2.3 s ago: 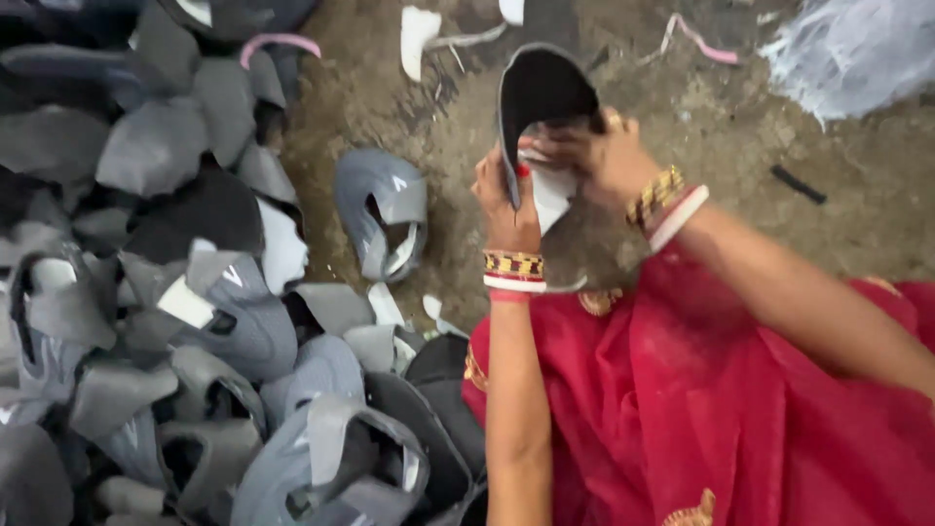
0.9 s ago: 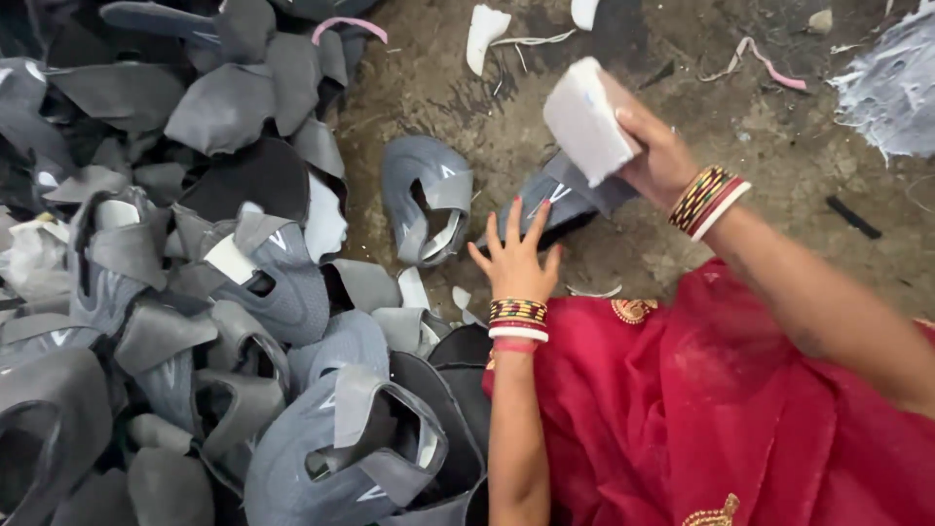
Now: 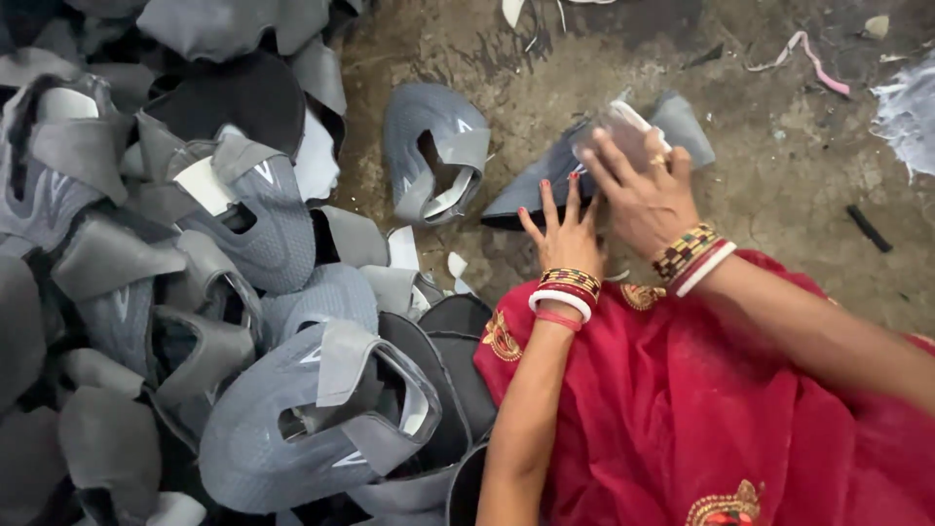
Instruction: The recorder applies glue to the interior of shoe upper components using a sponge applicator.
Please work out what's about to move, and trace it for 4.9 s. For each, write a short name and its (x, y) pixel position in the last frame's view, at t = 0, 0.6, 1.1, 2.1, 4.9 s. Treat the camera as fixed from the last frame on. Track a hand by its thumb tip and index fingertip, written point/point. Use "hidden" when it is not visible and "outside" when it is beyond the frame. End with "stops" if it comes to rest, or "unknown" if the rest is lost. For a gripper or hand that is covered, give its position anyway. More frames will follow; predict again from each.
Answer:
white sponge applicator block: (621, 139) (660, 144) (737, 152) (615, 71) hidden
grey shoe upper: (573, 175) (592, 176) (591, 170) (586, 174) hidden
grey shoe upper: (435, 150) (435, 150) (435, 150) (435, 150) (468, 187)
left hand: (600, 240)/(598, 189) (591, 218)/(587, 190) (579, 206)/(575, 190) (568, 192)/(573, 167) (386, 188)/(438, 177)
right hand: (615, 189)/(587, 147) (660, 194)/(624, 154) (728, 182)/(748, 123) (620, 140)/(582, 105) unknown

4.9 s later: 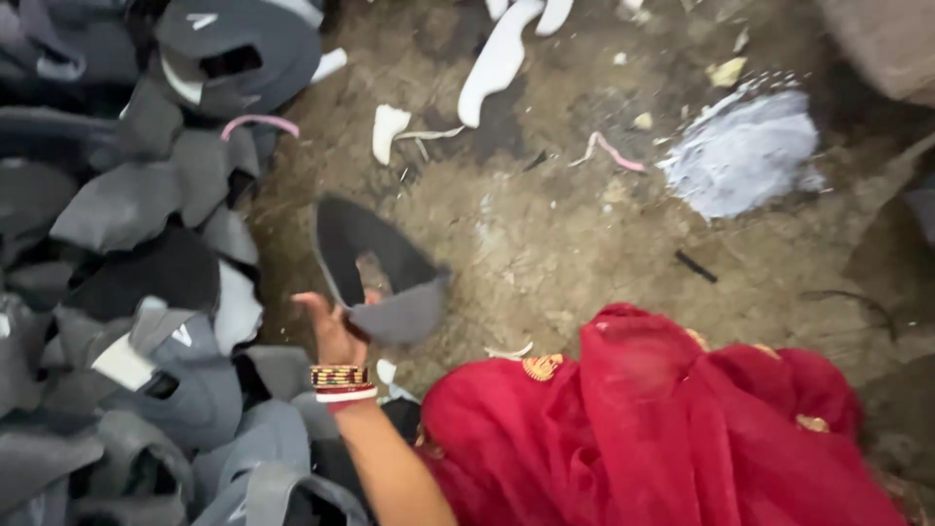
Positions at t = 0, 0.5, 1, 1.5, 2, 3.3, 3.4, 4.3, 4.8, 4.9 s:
white sponge applicator block: hidden hidden hidden (777, 132) (632, 217) (532, 208) (516, 211) (530, 217) (546, 207) (550, 205)
grey shoe upper: (380, 275) (395, 268) (462, 179) (512, 193) (516, 179) (502, 210) (490, 210) (509, 212) (553, 202) (565, 200)
left hand: (302, 293)/(352, 272) (378, 255)/(342, 257) (424, 254)/(429, 191) (466, 201)/(488, 201) (479, 190)/(491, 181) (488, 241)/(480, 225) (486, 243)/(477, 228) (496, 239)/(486, 223) (514, 250)/(498, 227) (539, 261)/(515, 225)

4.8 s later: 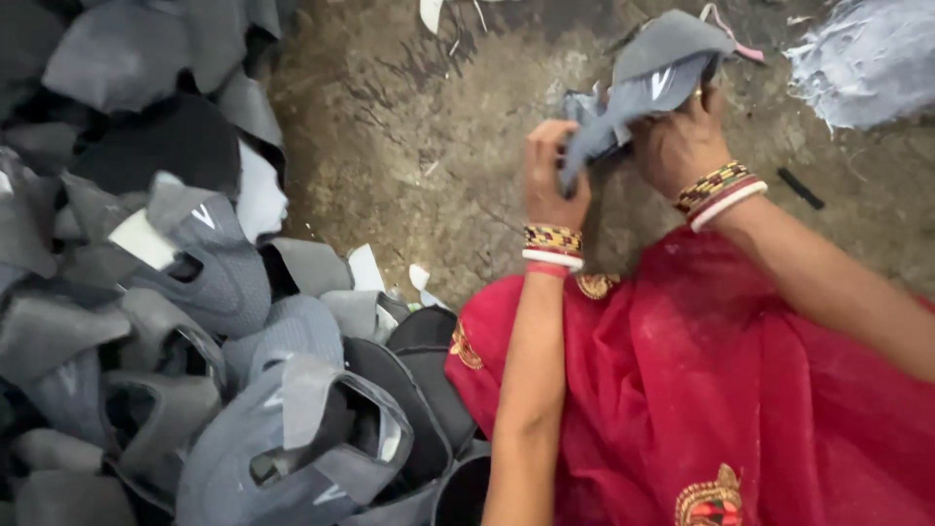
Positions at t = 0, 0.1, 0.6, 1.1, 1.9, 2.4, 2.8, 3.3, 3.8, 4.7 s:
white sponge applicator block: (620, 108) (624, 106) (617, 150) (641, 101) (649, 46) (598, 140) (627, 97) (878, 64) (615, 59) (573, 21)
grey shoe upper: (640, 95) (655, 94) (651, 59) (682, 26) outside (620, 81) (657, 48) (602, 102) (579, 136) (533, 124)
left hand: (578, 156)/(563, 126) (606, 170)/(586, 123) (596, 74)/(605, 36) (643, 20)/outside (641, 3)/outside (588, 118)/(586, 104) (621, 93)/(617, 53) (527, 154)/(511, 134) (544, 176)/(536, 135) (603, 176)/(573, 123)
right hand: (643, 143)/(613, 108) (638, 145)/(615, 101) (614, 171)/(591, 148) (627, 156)/(604, 113) (632, 101)/(613, 58) (611, 186)/(576, 137) (626, 164)/(597, 138) outside/(877, 17) (669, 27)/(621, 14) (608, 2)/outside

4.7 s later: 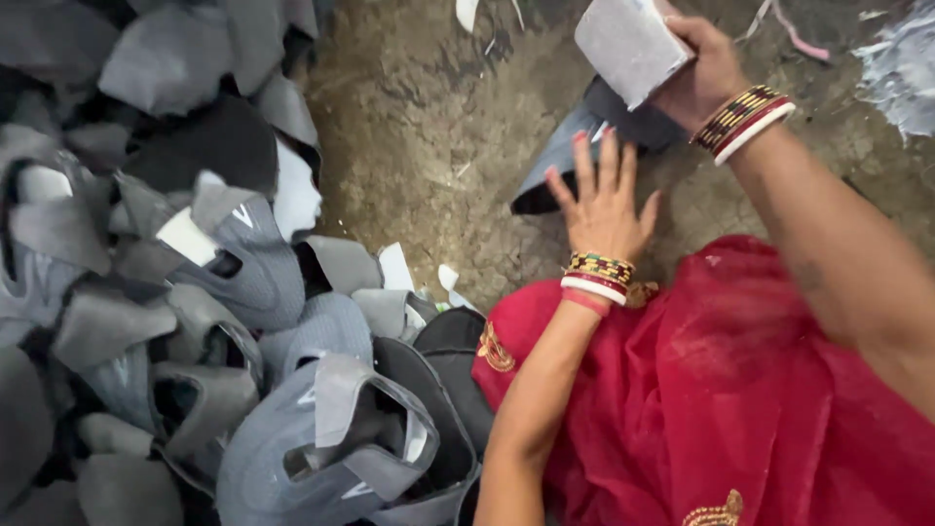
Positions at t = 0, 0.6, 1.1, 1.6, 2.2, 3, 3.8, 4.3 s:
white sponge applicator block: (633, 44) (642, 96) (682, 103) (751, 59) (691, 66) (635, 150) (709, 85) (832, 125)
grey shoe upper: (584, 146) (603, 130) (609, 131) (612, 136) (607, 145) (614, 116) (610, 131) hidden
left hand: (656, 201)/(627, 147) (641, 185)/(626, 143) (630, 179)/(618, 148) (605, 179)/(604, 152) (577, 163)/(574, 154) (570, 188)/(573, 155) (578, 195)/(571, 159) (706, 169)/(701, 121)
right hand: (673, 26)/(629, 18) (646, 147)/(613, 120) (670, 149)/(642, 115) (727, 107)/(743, 38) (676, 137)/(662, 82) (655, 200)/(599, 179) (726, 102)/(726, 44) (823, 145)/(818, 97)

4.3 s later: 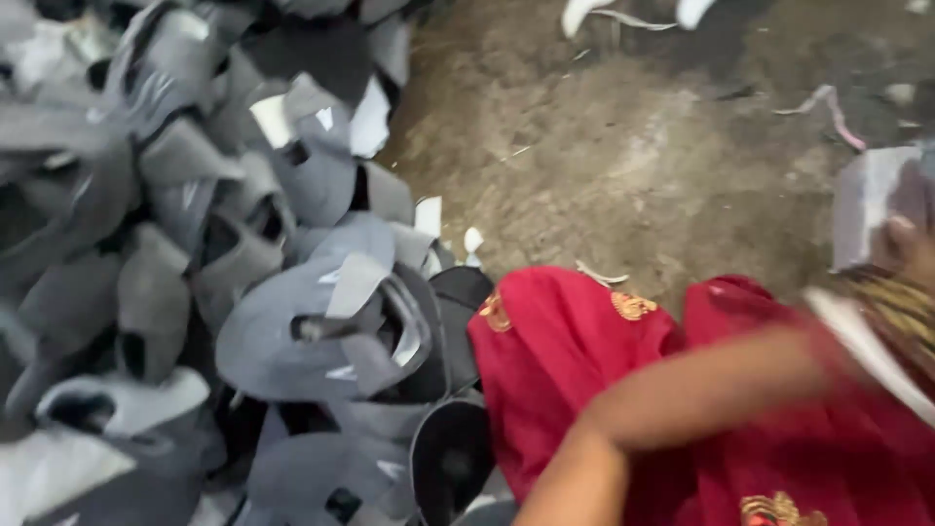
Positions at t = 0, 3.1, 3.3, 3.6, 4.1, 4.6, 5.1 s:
white sponge applicator block: (879, 207) hidden hidden outside outside (744, 165) (701, 183)
grey shoe upper: (324, 329) (692, 85) (744, 113) (758, 104) (757, 120) (781, 113) (701, 153)
left hand: (768, 188)/(779, 145) (630, 139)/(668, 100) (698, 110)/(718, 70) (693, 95)/(704, 107) (692, 107)/(712, 129) (737, 127)/(748, 117) (645, 178)/(650, 149)

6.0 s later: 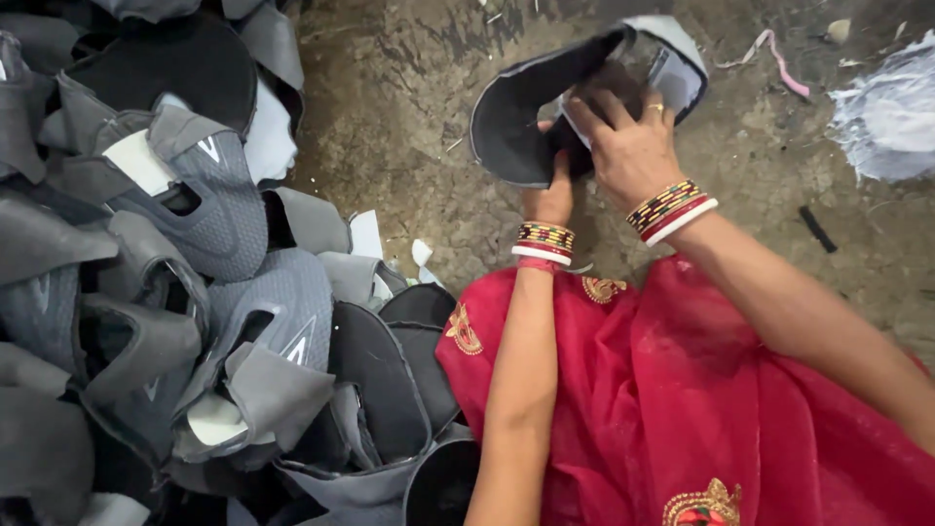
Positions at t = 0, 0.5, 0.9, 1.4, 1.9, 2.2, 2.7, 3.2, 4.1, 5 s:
white sponge applicator block: (606, 99) (586, 106) (625, 145) (659, 108) (654, 135) (660, 164) hidden hidden (664, 98) outside
grey shoe upper: (570, 99) (570, 94) (604, 109) (604, 106) (650, 107) (676, 122) (763, 60) (749, 29) (689, 60) (593, 161)
left hand: (561, 153)/(549, 127) (560, 152)/(547, 125) (569, 154)/(555, 141) (568, 158)/(532, 142) (588, 165)/(552, 130) (640, 145)/(648, 100) (736, 50)/(740, 13) (740, 6)/outside (654, 82)/(643, 71) (531, 187)/(518, 154)
right hand: (600, 143)/(575, 103) (594, 155)/(560, 119) (626, 205)/(596, 162) (649, 165)/(619, 130) (667, 151)/(647, 123) (653, 190)/(640, 150) (661, 159)/(652, 133) (671, 113)/(663, 83) (645, 154)/(633, 104) outside

